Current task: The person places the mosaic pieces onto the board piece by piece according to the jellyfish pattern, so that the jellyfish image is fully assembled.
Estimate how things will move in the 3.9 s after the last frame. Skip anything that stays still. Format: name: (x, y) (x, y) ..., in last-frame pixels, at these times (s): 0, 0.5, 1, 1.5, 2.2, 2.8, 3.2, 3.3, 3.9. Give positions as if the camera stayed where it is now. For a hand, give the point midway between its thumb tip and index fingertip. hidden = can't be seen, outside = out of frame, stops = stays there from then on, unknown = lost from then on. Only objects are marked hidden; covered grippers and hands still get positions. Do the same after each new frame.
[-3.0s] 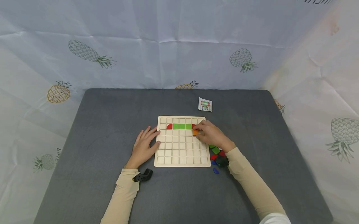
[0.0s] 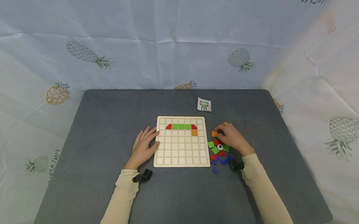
orange square tile: (215, 134) (212, 133) (207, 127) (192, 123) (172, 124) (168, 129) (169, 132) stops
right hand: (216, 135) (215, 134) (209, 129) (194, 124) (173, 124) (169, 127) (168, 130) stops

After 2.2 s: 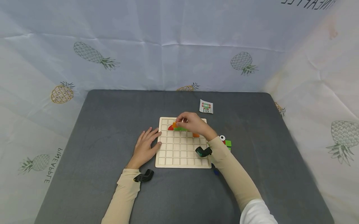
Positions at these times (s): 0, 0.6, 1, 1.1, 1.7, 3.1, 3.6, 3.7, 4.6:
orange square tile: (174, 125) (171, 129) (171, 133) stops
round white eye piece: (223, 138) (223, 138) (223, 138) (223, 138) (223, 138) (223, 138) (221, 136) (220, 135) (207, 130)
right hand: (176, 124) (171, 128) (170, 131) (170, 131) (171, 132) (221, 133) (220, 137) (219, 137) (205, 132)

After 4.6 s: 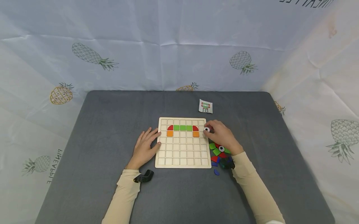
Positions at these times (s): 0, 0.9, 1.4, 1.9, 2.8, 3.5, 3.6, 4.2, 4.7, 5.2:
round white eye piece: (207, 129) (190, 132) stops
right hand: (205, 131) (188, 134) (188, 135) (188, 137) (209, 134) (221, 145) (222, 146) (222, 150) (222, 149) (220, 147)

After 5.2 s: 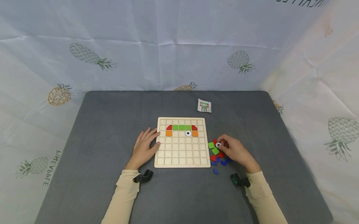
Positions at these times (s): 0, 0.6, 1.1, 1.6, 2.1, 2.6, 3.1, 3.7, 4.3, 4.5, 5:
round white eye piece: (218, 145) (207, 128) (197, 127) (181, 126) (175, 130) stops
right hand: (219, 146) (207, 130) (196, 126) (182, 125) (175, 129) (174, 133) (175, 131) (185, 122) (175, 132) (177, 130) (178, 131)

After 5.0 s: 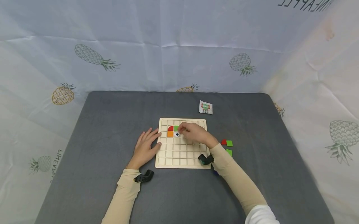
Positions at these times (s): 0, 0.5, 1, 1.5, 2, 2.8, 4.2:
right hand: (179, 132) (178, 133) (176, 134) (184, 128) (198, 126) (191, 135) (210, 127)

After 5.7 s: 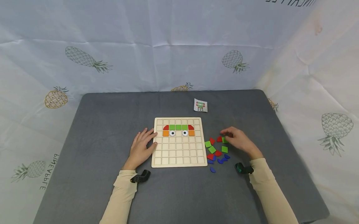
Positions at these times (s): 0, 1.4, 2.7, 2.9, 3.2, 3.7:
red quarter-circle tile: (219, 139) (219, 138) (208, 124) (204, 126) (198, 131) (192, 138)
right hand: (224, 136) (221, 138) (210, 126) (206, 127) (200, 132) (194, 139)

